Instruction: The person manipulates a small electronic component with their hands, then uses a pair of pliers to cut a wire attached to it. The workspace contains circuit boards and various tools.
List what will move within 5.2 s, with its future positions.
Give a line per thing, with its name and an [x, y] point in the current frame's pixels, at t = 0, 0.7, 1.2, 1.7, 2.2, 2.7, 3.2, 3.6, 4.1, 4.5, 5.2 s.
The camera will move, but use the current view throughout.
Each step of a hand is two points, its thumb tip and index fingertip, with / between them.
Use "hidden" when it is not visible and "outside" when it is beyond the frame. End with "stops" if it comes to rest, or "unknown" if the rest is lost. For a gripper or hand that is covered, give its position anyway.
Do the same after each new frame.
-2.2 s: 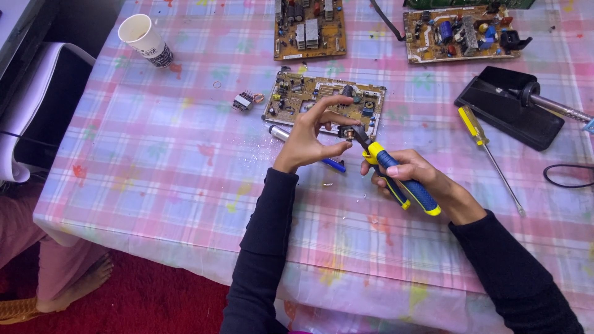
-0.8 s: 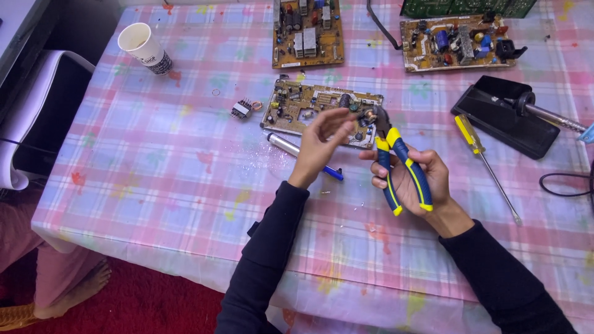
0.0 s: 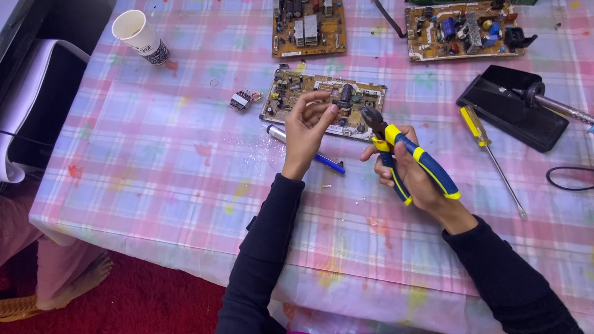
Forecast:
blue and yellow cutting pliers: [403, 158] [412, 150] [412, 151] [401, 149] [395, 158] [394, 156] [390, 161] [390, 162] [396, 159] [398, 159] [386, 152]
small copper-wound coil component: [340, 106] [346, 116] [346, 117] [346, 116] [347, 121] [350, 123] [349, 123] [348, 120] [356, 116] [360, 112] [372, 100]
left hand: [335, 107]/[328, 94] [343, 113]/[340, 105] [343, 114]/[340, 106] [341, 111]/[338, 104] [342, 113]/[340, 105] [345, 115]/[345, 106] [345, 116]/[346, 108] [343, 109]/[345, 107] [356, 126]/[348, 101] [359, 125]/[351, 94] [395, 157]/[394, 134]
right hand: [398, 141]/[386, 134] [393, 140]/[394, 136] [399, 145]/[406, 126] [398, 144]/[390, 112] [397, 151]/[380, 133] [429, 133]/[384, 127] [417, 156]/[382, 134] [415, 162]/[382, 135] [425, 148]/[389, 114] [412, 167]/[393, 106] [371, 180]/[413, 112]

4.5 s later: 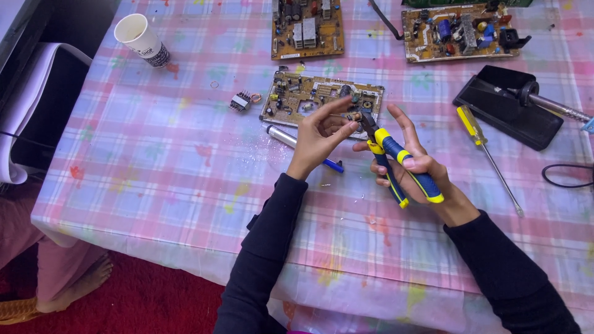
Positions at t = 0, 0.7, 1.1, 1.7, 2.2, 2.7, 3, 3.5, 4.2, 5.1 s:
blue and yellow cutting pliers: [394, 158] [382, 152] [372, 144] [353, 103] [362, 116] [375, 123] [374, 120] [384, 124] [400, 130] [413, 135]
small copper-wound coil component: [356, 113] [368, 101] [345, 93] [347, 50] [351, 72] [370, 79] [369, 79] [444, 98] [444, 98] hidden
left hand: [356, 126]/[348, 96] [391, 156]/[390, 134] [378, 134]/[371, 112] [353, 119]/[318, 78] [367, 130]/[337, 109] [385, 146]/[353, 116] [387, 149]/[351, 118] [402, 156]/[358, 117] [355, 120]/[331, 101] [373, 127]/[368, 125]
right hand: [407, 166]/[389, 107] [368, 179]/[408, 112] [364, 167]/[405, 99] [346, 131]/[346, 100] [361, 130]/[362, 131] [360, 141]/[362, 143] [361, 142]/[361, 144] [365, 146]/[362, 144] [387, 149]/[415, 129] [433, 92]/[431, 92]

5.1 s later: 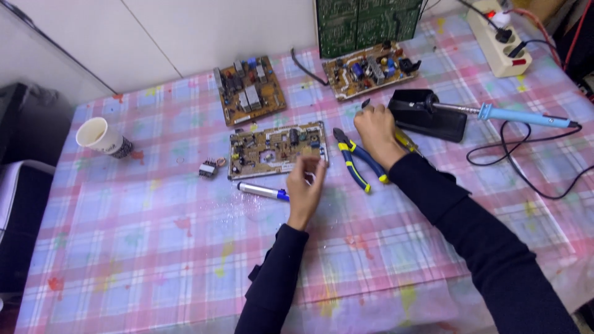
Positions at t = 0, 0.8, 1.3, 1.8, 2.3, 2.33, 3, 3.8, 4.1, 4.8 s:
blue and yellow cutting pliers: [356, 159] [368, 146] [365, 145] stops
small copper-wound coil component: hidden [358, 127] [337, 151] [342, 151] [342, 152] [342, 152] [343, 151] [319, 153] [319, 147] [310, 143]
left hand: [324, 161]/[320, 160] [359, 164]/[358, 147] [341, 157]/[334, 152] [334, 158]/[332, 152] [329, 153]/[330, 148] [329, 153]/[330, 148] [327, 153]/[323, 144] [323, 156]/[316, 151] [316, 153]/[314, 144] [311, 148]/[304, 142]
right hand: [365, 119]/[363, 119] [360, 129]/[365, 119] [345, 150]/[344, 145] [345, 151]/[340, 144] [349, 152]/[343, 143] [348, 152]/[343, 143] [344, 154]/[343, 143] [364, 156]/[370, 142] [354, 155]/[363, 149] [373, 144]/[369, 157]

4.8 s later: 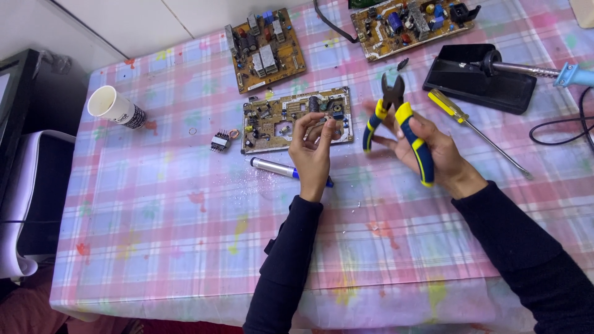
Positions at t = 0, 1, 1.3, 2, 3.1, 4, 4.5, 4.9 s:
blue and yellow cutting pliers: [397, 125] [379, 153] [378, 152] [375, 146] [380, 146] [407, 120] [412, 119] [419, 121]
small copper-wound coil component: [329, 116] [333, 119] [333, 119] [332, 121] [348, 129] [346, 137] [349, 131] [356, 133]
left hand: [330, 122]/[323, 114] [335, 124]/[330, 112] [335, 123]/[330, 112] [333, 123]/[328, 113] [352, 134]/[343, 127] [352, 137]/[343, 131] [350, 132]/[349, 125] [356, 135]/[353, 125]
right hand: [410, 119]/[404, 136] [370, 152]/[379, 161] [371, 150]/[376, 156] [376, 142]/[369, 151] [362, 149]/[369, 137] [387, 120]/[403, 109] [392, 125]/[400, 103] [366, 136]/[366, 128]

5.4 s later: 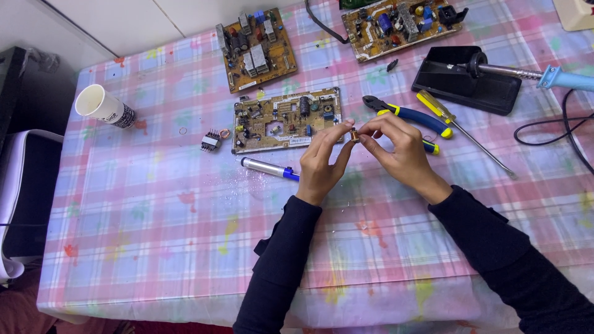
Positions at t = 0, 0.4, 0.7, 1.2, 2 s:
left hand: [355, 139]/[352, 126] [354, 137]/[349, 126] [360, 140]/[353, 138] [361, 142]/[357, 138] [353, 135]/[349, 124]

